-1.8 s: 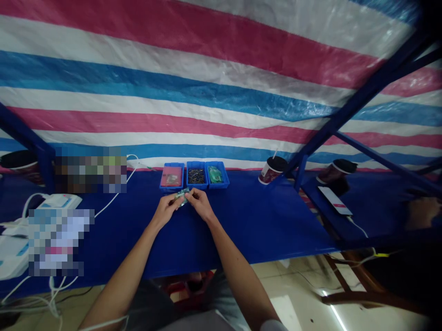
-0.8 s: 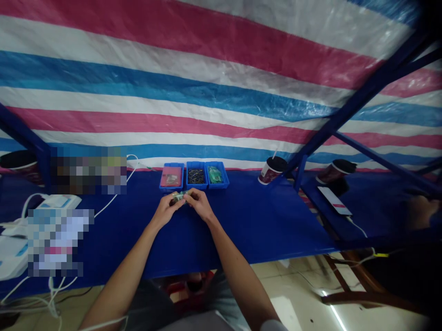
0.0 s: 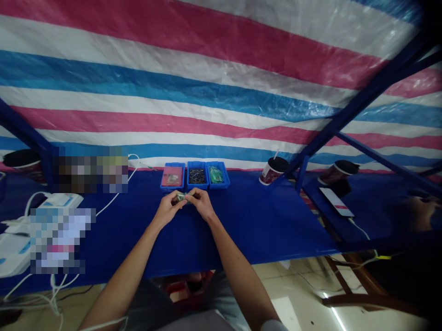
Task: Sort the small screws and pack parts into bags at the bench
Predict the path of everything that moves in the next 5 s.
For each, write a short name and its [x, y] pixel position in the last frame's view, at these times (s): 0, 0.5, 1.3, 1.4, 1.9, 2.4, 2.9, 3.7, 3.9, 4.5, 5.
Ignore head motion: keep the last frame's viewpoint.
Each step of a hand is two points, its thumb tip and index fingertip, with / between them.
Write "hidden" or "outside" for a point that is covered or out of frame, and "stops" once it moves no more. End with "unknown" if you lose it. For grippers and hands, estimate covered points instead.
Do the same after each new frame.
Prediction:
small clear bag of green parts: [182, 197] [182, 198] [183, 198] [184, 198] [222, 163] [213, 167] [216, 174] stops
stack of pink bags: [173, 177] [173, 177] [173, 177] [173, 177] [173, 177] [173, 177] [173, 177] [172, 176] [172, 177] [169, 171] [197, 217]
left hand: [187, 201]/[184, 200] [187, 201]/[181, 203] [182, 196]/[178, 201] [182, 196]/[176, 202] [183, 196]/[183, 203] [181, 194]/[181, 202] [171, 188]/[172, 198] [174, 190]/[174, 195] [173, 190]/[174, 194] [174, 191]/[175, 194] [176, 193]/[176, 198]
right hand: [186, 196]/[190, 200] [185, 197]/[189, 201] [187, 195]/[190, 198] [187, 195]/[189, 198] [222, 160]/[225, 158] [207, 164]/[207, 164] [178, 184]/[178, 184] [173, 179]/[175, 172] [173, 180]/[175, 174] [170, 175]/[170, 165] [197, 218]/[194, 207]

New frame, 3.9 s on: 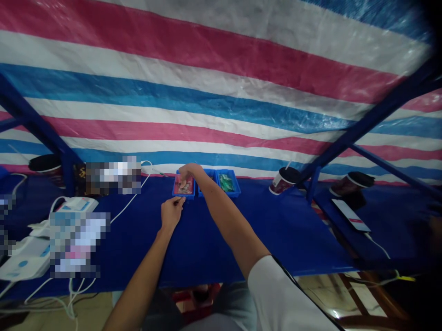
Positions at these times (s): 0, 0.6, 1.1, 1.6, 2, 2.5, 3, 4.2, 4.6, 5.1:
stack of pink bags: [184, 185] [183, 179] [212, 227] [217, 230] stops
pink bag of small parts: hidden hidden hidden hidden [212, 222] [203, 206] [205, 203] [202, 203] [200, 207] [191, 196]
left hand: [184, 198]/[185, 201] [185, 199]/[185, 202] [187, 201]/[187, 205] [198, 209]/[196, 216] [204, 216]/[199, 221] [195, 205]/[193, 207] [201, 210]/[197, 214] [201, 210]/[201, 203] [198, 207]/[197, 212] [189, 198]/[186, 201]
right hand: [184, 187]/[186, 181] [182, 182]/[182, 172] [210, 227]/[206, 216] [212, 219]/[208, 199] [216, 194]/[221, 202] [210, 203]/[210, 202] [210, 205]/[210, 205] [207, 208]/[207, 211] [206, 209]/[208, 214] [213, 203]/[210, 205]

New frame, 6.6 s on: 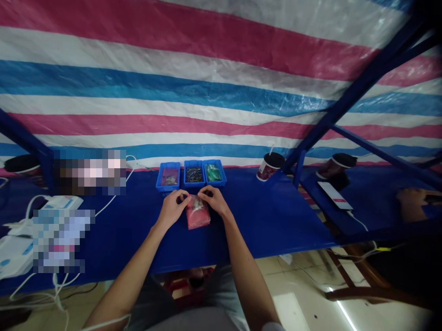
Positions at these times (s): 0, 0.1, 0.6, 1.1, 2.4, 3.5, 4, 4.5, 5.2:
pink bag of small parts: [198, 209] [198, 209] [195, 204] [191, 194] [187, 201] [162, 180] [170, 178] stops
left hand: [189, 197]/[189, 197] [190, 197]/[191, 197] [192, 191]/[191, 190] [190, 191]/[190, 195] [187, 197]/[186, 202] [159, 178]/[160, 180] [174, 172]/[168, 175] [174, 175]/[171, 169] [178, 183]/[177, 183]
right hand: [198, 194]/[199, 195] [199, 194]/[199, 193] [200, 195]/[200, 195] [196, 194]/[200, 199] [192, 198]/[200, 207] [203, 186]/[205, 196] [208, 185]/[207, 195] [207, 186]/[207, 196] [198, 199]/[199, 196]

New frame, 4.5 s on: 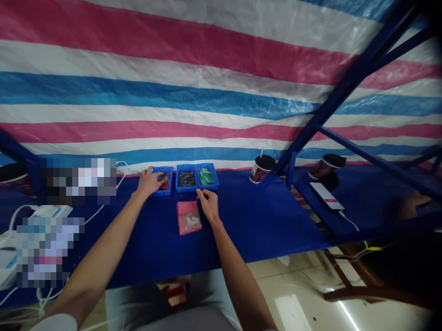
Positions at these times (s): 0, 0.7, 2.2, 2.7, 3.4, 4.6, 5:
pink bag of small parts: [189, 217] [189, 217] [187, 207] [180, 198] [178, 196] hidden [162, 180]
left hand: [166, 180]/[163, 174] [169, 188]/[169, 187] [179, 203]/[180, 203] stops
right hand: [198, 190]/[198, 200] [189, 203]/[191, 200] [192, 195]/[192, 198] [185, 199]/[188, 205] [181, 204]/[187, 207] [191, 193]/[191, 197] [192, 192]/[192, 196]

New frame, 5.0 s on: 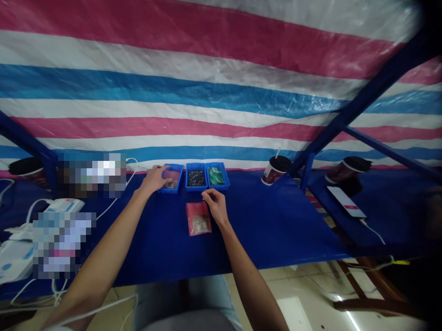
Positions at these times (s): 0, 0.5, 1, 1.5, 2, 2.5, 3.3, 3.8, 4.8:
pink bag of small parts: [198, 219] [198, 219] [198, 218] [196, 207] [195, 200] [196, 200] [191, 203] [192, 206] [170, 181]
left hand: [172, 180]/[169, 167] [175, 181]/[172, 176] [187, 197]/[190, 196] [193, 205]/[190, 211] [190, 202]/[189, 206] [190, 201]/[189, 201] [190, 201]/[189, 203] [190, 201]/[187, 205] [172, 176]/[172, 170]
right hand: [204, 193]/[203, 197] [198, 206]/[198, 203] [199, 206]/[201, 205] [202, 197]/[203, 194] [196, 202]/[196, 202] [197, 200]/[196, 202] [203, 194]/[200, 185] [194, 201]/[195, 202] [208, 192]/[205, 195]

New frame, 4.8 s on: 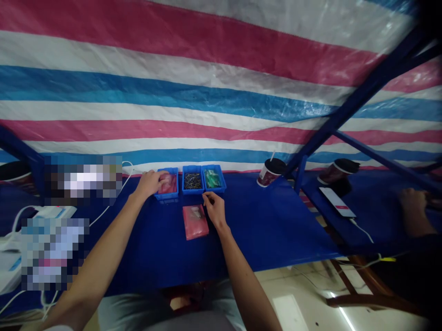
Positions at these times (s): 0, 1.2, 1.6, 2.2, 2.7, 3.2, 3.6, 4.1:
pink bag of small parts: [195, 221] [196, 221] [196, 221] [191, 209] [183, 207] [184, 205] [185, 206] [183, 199]
left hand: [168, 179]/[169, 172] [192, 213]/[194, 211] [191, 212]/[193, 208] [186, 210]/[191, 199] [184, 209]/[187, 207] [188, 212]/[189, 210] [190, 213]/[191, 205] [181, 203]/[180, 206]
right hand: [204, 195]/[202, 197] [197, 210]/[198, 203] [198, 205]/[197, 200] [202, 198]/[201, 198] [188, 209]/[188, 209] [189, 208]/[188, 210] [190, 208]/[190, 206] [191, 206]/[191, 202]

